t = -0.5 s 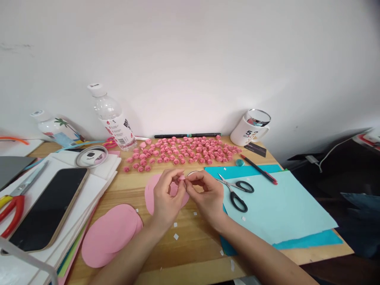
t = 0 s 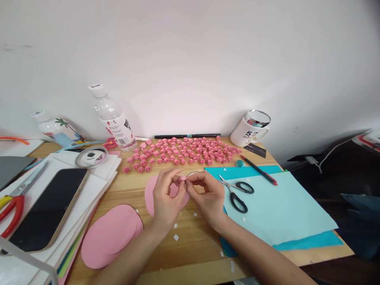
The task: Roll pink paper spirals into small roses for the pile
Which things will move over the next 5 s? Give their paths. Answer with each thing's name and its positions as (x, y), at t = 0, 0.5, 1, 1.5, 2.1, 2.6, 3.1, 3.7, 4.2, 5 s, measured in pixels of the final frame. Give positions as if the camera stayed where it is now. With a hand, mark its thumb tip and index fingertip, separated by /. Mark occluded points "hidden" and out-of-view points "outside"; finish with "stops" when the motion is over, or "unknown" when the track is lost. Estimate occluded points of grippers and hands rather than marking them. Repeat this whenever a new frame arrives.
small pink paper rose: (183, 179) (182, 178) (183, 178) (184, 177) (184, 174) (186, 176) (169, 169) stops
thin white tape roll: (195, 184) (195, 184) (195, 184) (195, 184) (195, 184) (196, 189) (179, 175) stops
black-handled scissors: (236, 192) (236, 192) (236, 192) (236, 192) (236, 192) (236, 192) (236, 192) (235, 192) (227, 194) (194, 186)
left hand: (183, 181)/(184, 172) (183, 181)/(186, 174) (184, 181)/(186, 174) (185, 181)/(186, 171) (184, 178)/(186, 171) (185, 181)/(190, 174) (172, 171)/(171, 162) (171, 170)/(170, 162) (172, 170)/(171, 162) (174, 172)/(174, 163)
right hand: (189, 182)/(189, 182) (186, 181)/(189, 180) (187, 181)/(190, 181) (188, 181)/(191, 180) (189, 177)/(188, 175) (209, 197)/(201, 199) (229, 185)/(223, 174) (240, 194)/(235, 182) (229, 207)/(217, 179) (202, 191)/(187, 177)

